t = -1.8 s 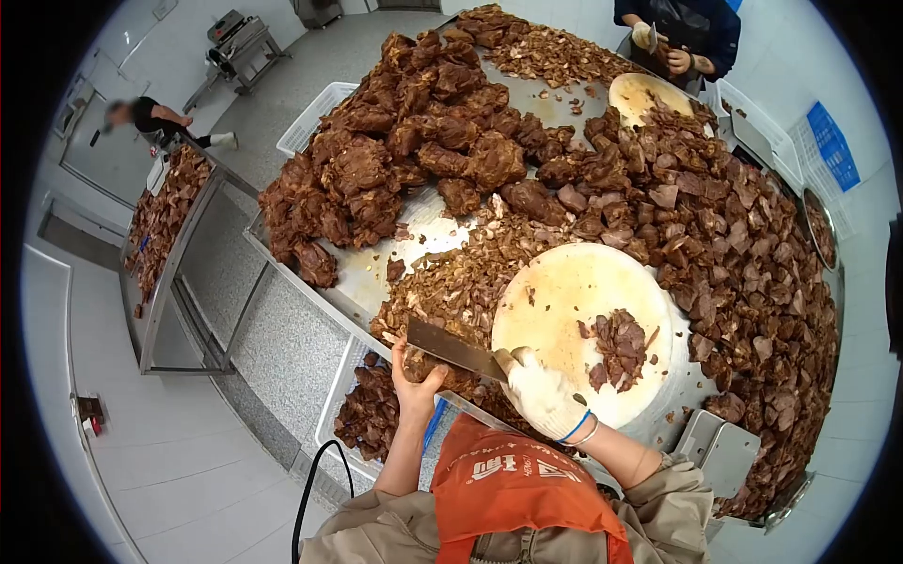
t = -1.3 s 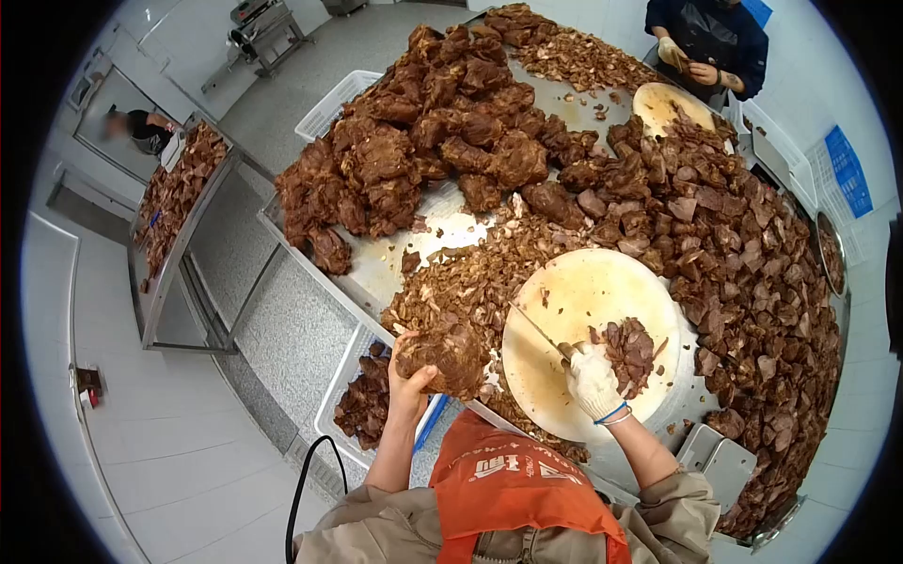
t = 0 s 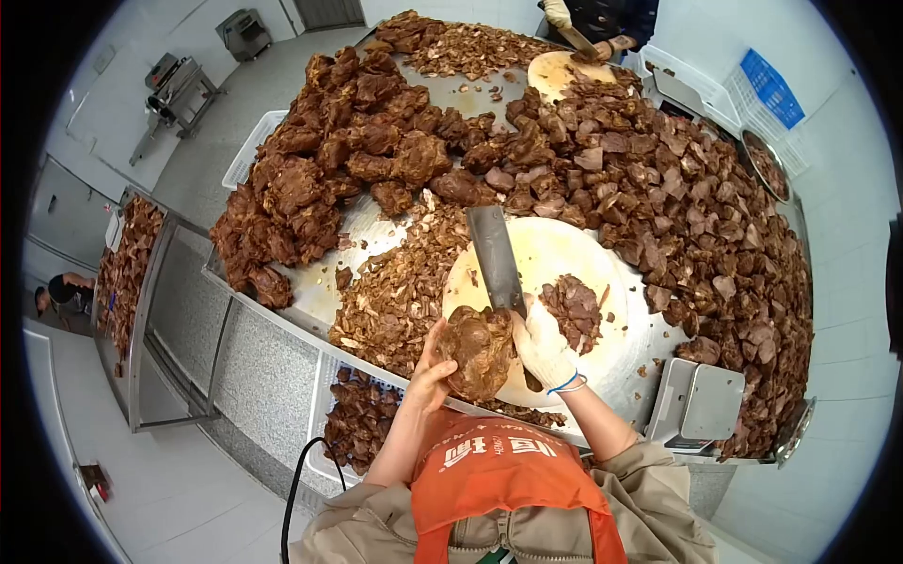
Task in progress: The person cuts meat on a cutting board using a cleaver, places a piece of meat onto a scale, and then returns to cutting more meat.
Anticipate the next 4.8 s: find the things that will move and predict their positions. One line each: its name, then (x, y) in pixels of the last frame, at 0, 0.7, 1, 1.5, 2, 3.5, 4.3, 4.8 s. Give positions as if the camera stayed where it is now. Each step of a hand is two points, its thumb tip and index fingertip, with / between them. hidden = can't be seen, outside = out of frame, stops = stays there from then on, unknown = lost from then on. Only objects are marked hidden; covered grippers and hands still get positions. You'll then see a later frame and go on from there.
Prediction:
steel cleaver: (497, 262) (477, 345) (475, 346) (478, 353) (479, 346) (480, 330) (444, 368) (468, 318)
large chunk of cooked meat: (474, 351) (464, 333) (459, 332) (456, 334) (441, 342) (428, 347) stops
left hand: (455, 356)/(451, 324) (454, 358)/(452, 337) (453, 359)/(446, 336) (450, 356)/(442, 334) (426, 352)/(431, 336) (402, 358)/(416, 347) (396, 353)/(418, 347) (405, 355)/(421, 330)
right hand: (519, 313)/(516, 298) (525, 397)/(521, 368) (525, 398)/(518, 369) (527, 403)/(520, 376) (531, 358)/(522, 339) (535, 361)/(519, 338) (511, 375)/(493, 350) (526, 337)/(513, 313)

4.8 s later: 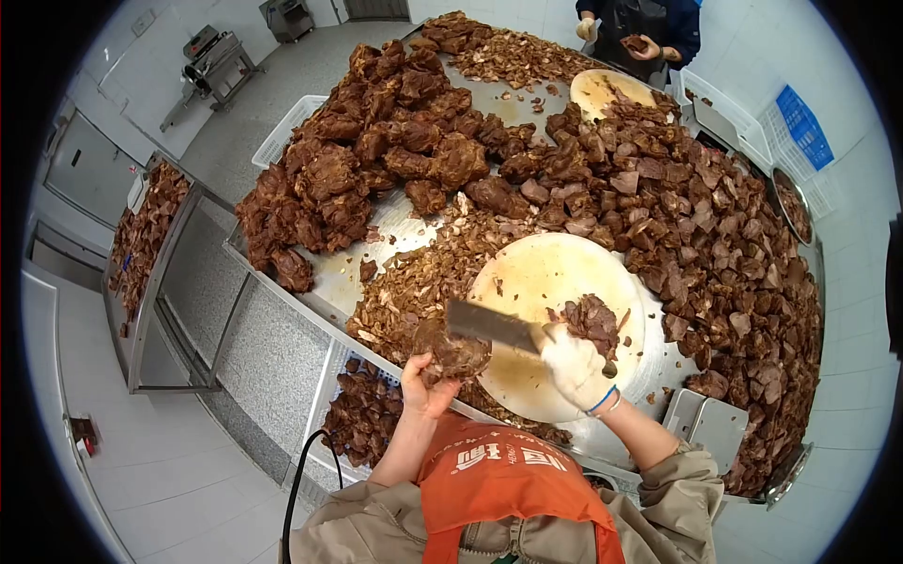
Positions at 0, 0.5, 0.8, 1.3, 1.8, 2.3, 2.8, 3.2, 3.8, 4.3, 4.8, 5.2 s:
steel cleaver: (494, 327) (484, 350) (464, 381) (478, 365) (505, 336) (469, 364) (457, 371) (479, 360) (482, 350) (484, 350) (498, 322) (480, 328)
large chunk of cooked meat: (451, 348) (446, 357) (452, 349) (436, 356) (436, 369) (452, 376) (452, 361) (445, 371) (452, 372) (465, 376) (444, 371) (451, 369)
left hand: (426, 356)/(445, 333) (421, 360)/(443, 337) (410, 365)/(436, 356) (409, 365)/(433, 344) (407, 371)/(434, 342) (416, 364)/(445, 343) (417, 363)/(442, 347) (409, 363)/(436, 341) (423, 367)/(450, 347) (444, 377)/(456, 357) (419, 363)/(442, 339) (436, 363)/(449, 336)
right hand: (548, 353)/(538, 328) (539, 367)/(530, 342) (529, 390)/(512, 367) (537, 382)/(521, 352) (560, 357)/(543, 337) (531, 364)/(514, 338) (521, 368)/(504, 343) (536, 371)/(518, 344) (534, 355)/(519, 332) (531, 353)/(512, 328) (530, 350)/(540, 342) (520, 356)/(530, 349)

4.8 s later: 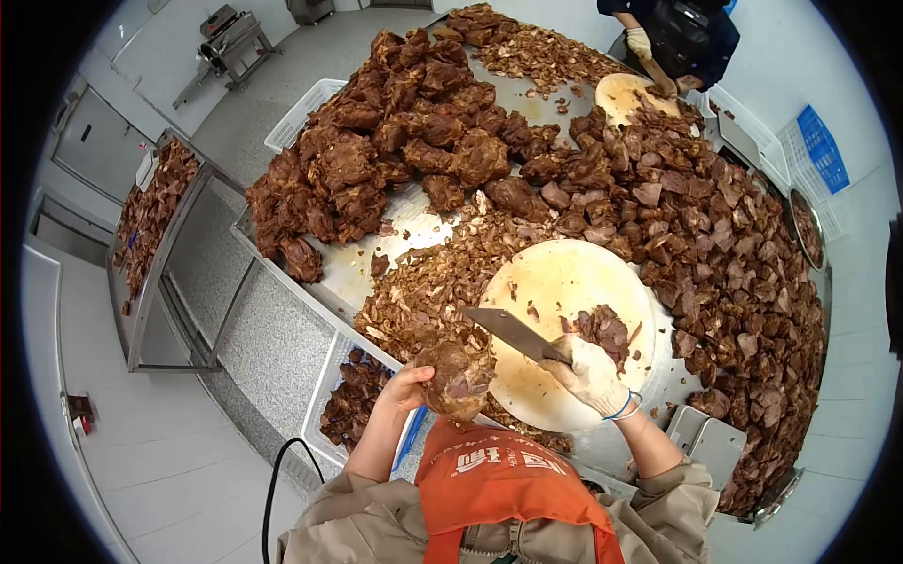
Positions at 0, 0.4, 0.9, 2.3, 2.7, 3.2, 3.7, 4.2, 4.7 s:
steel cleaver: (515, 334) (497, 339) (479, 313) (465, 347) (496, 351) (577, 375) (565, 378) (538, 376) (495, 344)
large chunk of cooked meat: (456, 379) (463, 377) (403, 340) (447, 358) (438, 363) (514, 353) (516, 340) (505, 344) (473, 333)
left hand: (431, 371)/(455, 346) (449, 371)/(462, 343) (375, 333)/(388, 311) (420, 356)/(434, 334) (412, 345)/(448, 338) (509, 331)/(503, 308) (525, 364)/(529, 355) (509, 374)/(505, 370) (457, 339)/(453, 339)
right hand: (546, 365)/(556, 358) (536, 371)/(546, 364) (507, 334)/(504, 323) (530, 369)/(511, 338) (558, 367)/(542, 342) (583, 409)/(585, 402) (572, 412)/(574, 408) (553, 406)/(557, 403) (516, 385)/(521, 384)

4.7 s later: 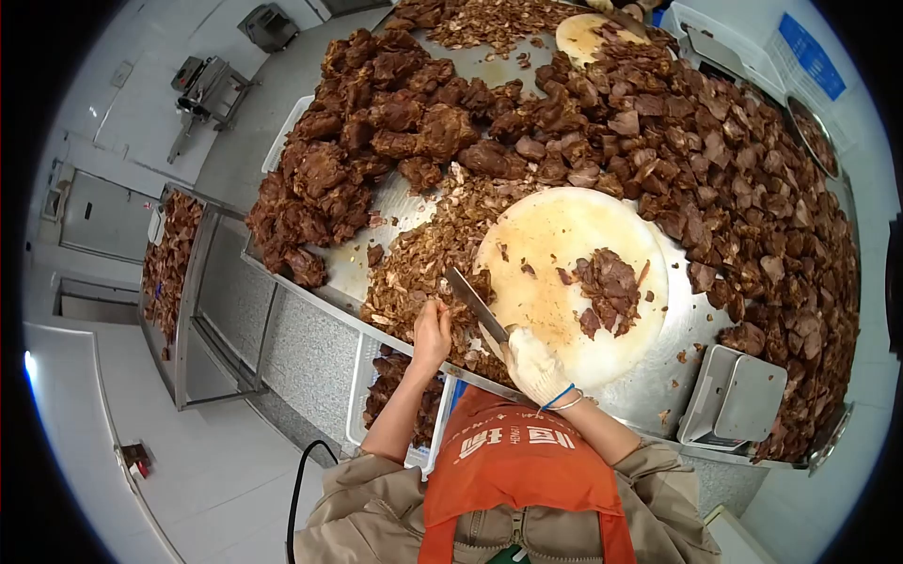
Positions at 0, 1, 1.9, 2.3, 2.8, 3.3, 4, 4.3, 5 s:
steel cleaver: (477, 306) (472, 312) (415, 319) (424, 334) (419, 313) (531, 323) (567, 313) (538, 339) (582, 298)
large chunk of cooked meat: (463, 300) (458, 301) (439, 311) (440, 316) (432, 319) (444, 301) (499, 302) (495, 301) (502, 301)
left hand: (445, 309)/(441, 309) (458, 310)/(451, 298) (427, 325)/(425, 318) (422, 332)/(419, 328) (400, 337)/(403, 327) (447, 304)/(434, 303) (509, 322)/(508, 320) (505, 322)/(503, 322) (466, 290)/(461, 290)
right hand: (506, 345)/(511, 343) (501, 357)/(504, 343) (462, 353)/(459, 339) (475, 361)/(472, 358) (460, 337)/(462, 333) (553, 361)/(564, 356) (586, 354)/(590, 343) (560, 375)/(564, 368) (588, 338)/(592, 333)

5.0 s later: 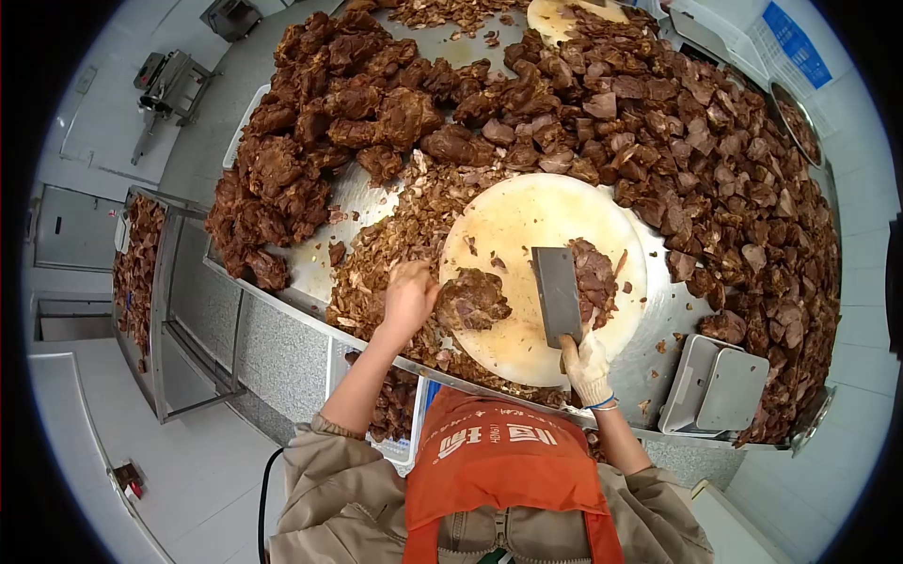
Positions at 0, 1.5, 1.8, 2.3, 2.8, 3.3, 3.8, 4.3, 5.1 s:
steel cleaver: (557, 296) (483, 334) (481, 330) (518, 312) (499, 343) (490, 315) (492, 328) (439, 364) (402, 354)
large chunk of cooked meat: (473, 300) (476, 328) (475, 328) (470, 331) (460, 329) (469, 331) (445, 325) (422, 334) (384, 358)
left hand: (433, 290)/(428, 290) (474, 337)/(452, 314) (471, 333)/(451, 314) (462, 322)/(450, 307) (468, 336)/(443, 304) (460, 331)/(451, 321) (446, 329)/(427, 313) (414, 348)/(397, 332) (367, 354)/(366, 335)
right hand: (565, 338)/(569, 331) (532, 371)/(531, 376) (530, 363)/(530, 367) (566, 343)/(567, 336) (554, 371)/(546, 355) (543, 340)/(536, 328) (529, 356)/(523, 343) (494, 361)/(472, 340) (457, 346)/(429, 325)

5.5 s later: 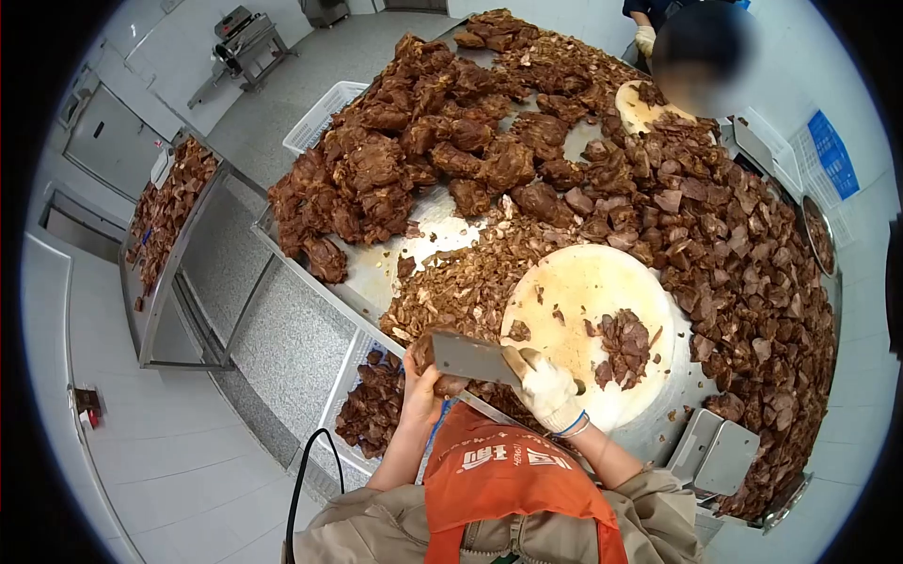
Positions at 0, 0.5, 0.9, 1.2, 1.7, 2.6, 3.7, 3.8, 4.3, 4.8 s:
steel cleaver: (476, 360) (541, 360) (603, 371) (593, 377) (611, 385) (549, 375) (557, 369) (553, 366) (542, 350) (618, 426)
large chunk of cooked meat: (440, 362) (473, 356) (522, 355) (529, 358) (562, 379) (522, 363) (492, 361) (490, 360) (466, 358) (701, 414)
left hand: (440, 359)/(424, 339) (460, 357)/(453, 335) (495, 345)/(539, 350) (505, 351)/(546, 354) (530, 348)/(575, 353) (521, 379)/(522, 358) (492, 373)/(491, 353) (494, 369)/(488, 345) (443, 365)/(465, 348) (696, 434)/(708, 383)
right hand: (529, 377)/(513, 347) (549, 396)/(550, 386) (603, 409)/(604, 403) (600, 416)/(601, 408) (604, 429)/(606, 422) (587, 416)/(584, 388) (574, 415)/(574, 420) (570, 406)/(567, 413) (565, 370)/(558, 355) (628, 457)/(629, 438)

